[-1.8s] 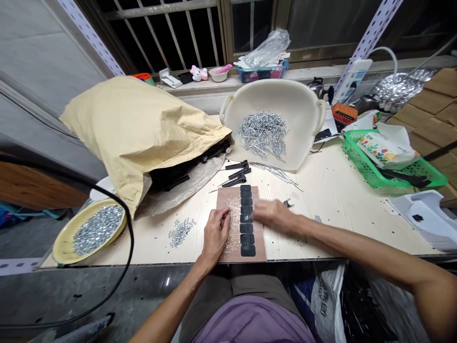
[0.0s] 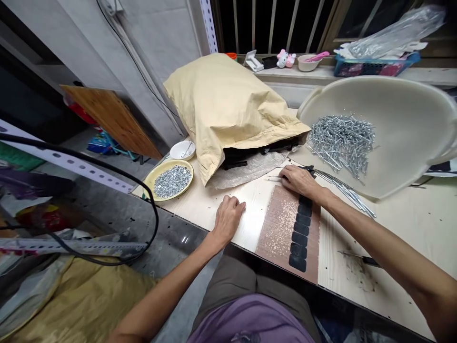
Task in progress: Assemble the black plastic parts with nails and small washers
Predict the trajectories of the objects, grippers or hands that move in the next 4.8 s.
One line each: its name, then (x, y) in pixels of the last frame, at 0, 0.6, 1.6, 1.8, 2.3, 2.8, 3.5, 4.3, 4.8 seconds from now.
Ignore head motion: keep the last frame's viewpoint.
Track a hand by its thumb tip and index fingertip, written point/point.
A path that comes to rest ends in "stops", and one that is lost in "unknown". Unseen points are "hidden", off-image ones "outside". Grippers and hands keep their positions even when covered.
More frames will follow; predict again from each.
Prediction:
black plastic part with nail: (293, 183) (309, 211) (309, 224) (312, 226) (313, 227) (312, 228) (312, 225) (310, 227) (312, 229)
left hand: (245, 208)/(247, 208) (248, 208)/(248, 211) (272, 208)/(273, 206) (275, 209)/(274, 209) (277, 210)/(275, 212) (276, 210)/(275, 211) (276, 208)/(274, 211) (277, 210)/(276, 210) (279, 211)/(276, 214)
right hand: (284, 178)/(281, 178) (292, 207)/(285, 203) (287, 217)/(281, 213) (289, 217)/(287, 216) stops

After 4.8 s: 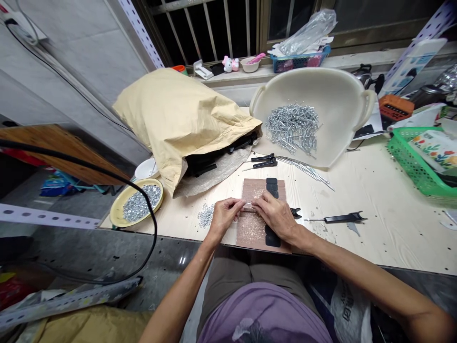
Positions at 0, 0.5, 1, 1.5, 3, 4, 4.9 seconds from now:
black plastic part with nail: (277, 210) (288, 211) (289, 209) (288, 210) (291, 211) (296, 213) (295, 215)
left hand: (245, 202)/(246, 206) (255, 203)/(255, 208) (256, 203)/(256, 205) (256, 200)/(255, 206) (261, 201)/(260, 206) (262, 200)/(261, 204) (262, 201)/(263, 200)
right hand: (255, 206)/(255, 206) (265, 207)/(264, 206) (266, 206)/(265, 207) (264, 205)/(265, 207) (266, 204)/(271, 213) (272, 205)/(269, 205) (272, 206)/(270, 205)

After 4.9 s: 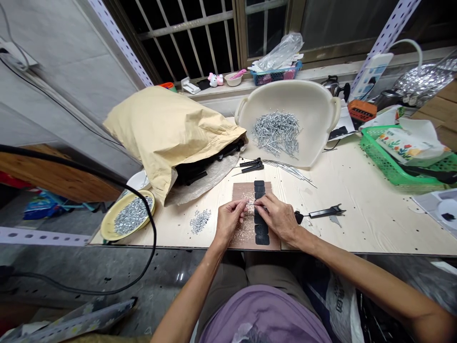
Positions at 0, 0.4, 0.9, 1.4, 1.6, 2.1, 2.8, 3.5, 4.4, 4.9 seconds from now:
left hand: (248, 203)/(250, 202) (247, 203)/(249, 203) (248, 202)/(248, 207) (249, 202)/(248, 211) (251, 203)/(250, 211) (251, 203)/(250, 212) (249, 204)/(247, 211) (240, 201)/(243, 208) (245, 201)/(249, 208) (245, 200)/(247, 204)

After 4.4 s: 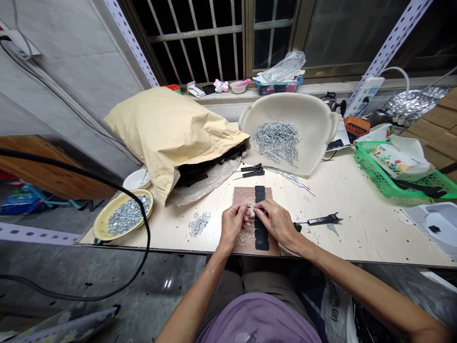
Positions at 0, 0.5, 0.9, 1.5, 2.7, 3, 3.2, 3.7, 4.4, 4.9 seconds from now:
black plastic part with nail: (278, 219) (280, 219) (276, 221) (299, 215) (350, 224) (344, 222) (342, 215) (338, 209) (361, 226) (358, 226)
left hand: (248, 205)/(251, 212) (248, 204)/(249, 208) (248, 209)/(251, 205) (235, 201)/(236, 200) (284, 176)/(283, 181) (282, 176)/(285, 179) (283, 174)/(283, 177) (284, 188)/(285, 189) (305, 188)/(303, 193) (306, 191)/(307, 194)
right hand: (257, 209)/(255, 210) (257, 210)/(255, 210) (256, 208)/(254, 211) (278, 200)/(276, 201) (337, 213)/(333, 214) (332, 211)/(328, 212) (330, 203)/(325, 204) (326, 198)/(322, 199) (347, 213)/(343, 214) (344, 214)/(338, 215)

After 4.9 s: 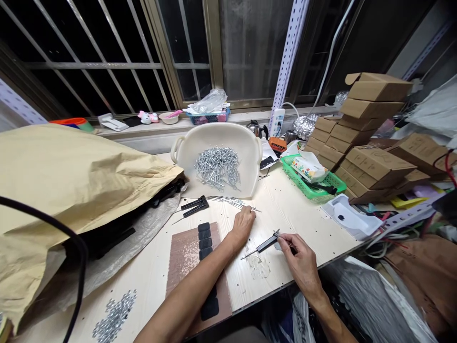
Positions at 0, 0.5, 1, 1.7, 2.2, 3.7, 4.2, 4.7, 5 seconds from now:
black plastic part with nail: (294, 250) (294, 248) (270, 249) (222, 287) (202, 296) (219, 281) (220, 280) (214, 286) (194, 290)
left hand: (252, 218)/(254, 221) (245, 218)/(252, 217) (235, 229)/(233, 231) (160, 285)/(169, 275) (133, 300)/(144, 291) (172, 280)/(176, 273) (105, 329)/(116, 323) (128, 306)/(135, 307) (136, 298)/(141, 298)
right hand: (281, 240)/(279, 241) (283, 239)/(280, 242) (252, 240)/(244, 233) (178, 286)/(177, 273) (161, 293)/(159, 288) (186, 279)/(189, 275) (195, 283)/(191, 275) (188, 288)/(185, 280) (165, 295)/(158, 289)

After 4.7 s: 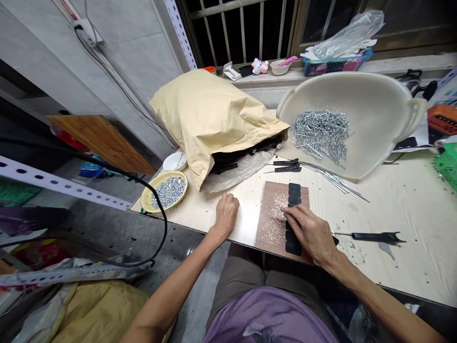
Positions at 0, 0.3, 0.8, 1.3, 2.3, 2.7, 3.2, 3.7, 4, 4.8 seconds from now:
black plastic part with nail: (313, 228) (294, 221) (298, 221) (303, 224) (305, 226) (322, 222) (326, 202) (327, 201) (320, 205) (377, 214)
left hand: (237, 205)/(239, 208) (252, 201)/(251, 204) (261, 201)/(261, 203) (266, 205)/(265, 205) (274, 211)/(270, 211) (281, 201)/(283, 201) (280, 207)/(281, 203) (279, 205)/(281, 201) (279, 205)/(280, 200) (279, 210)/(284, 204)
right hand: (288, 216)/(282, 211) (273, 211)/(265, 205) (274, 211)/(266, 204) (278, 212)/(277, 212) (282, 214)/(282, 220) (304, 210)/(301, 212) (308, 206)/(307, 210) (310, 202)/(307, 208) (305, 205)/(305, 211) (307, 187)/(305, 187)

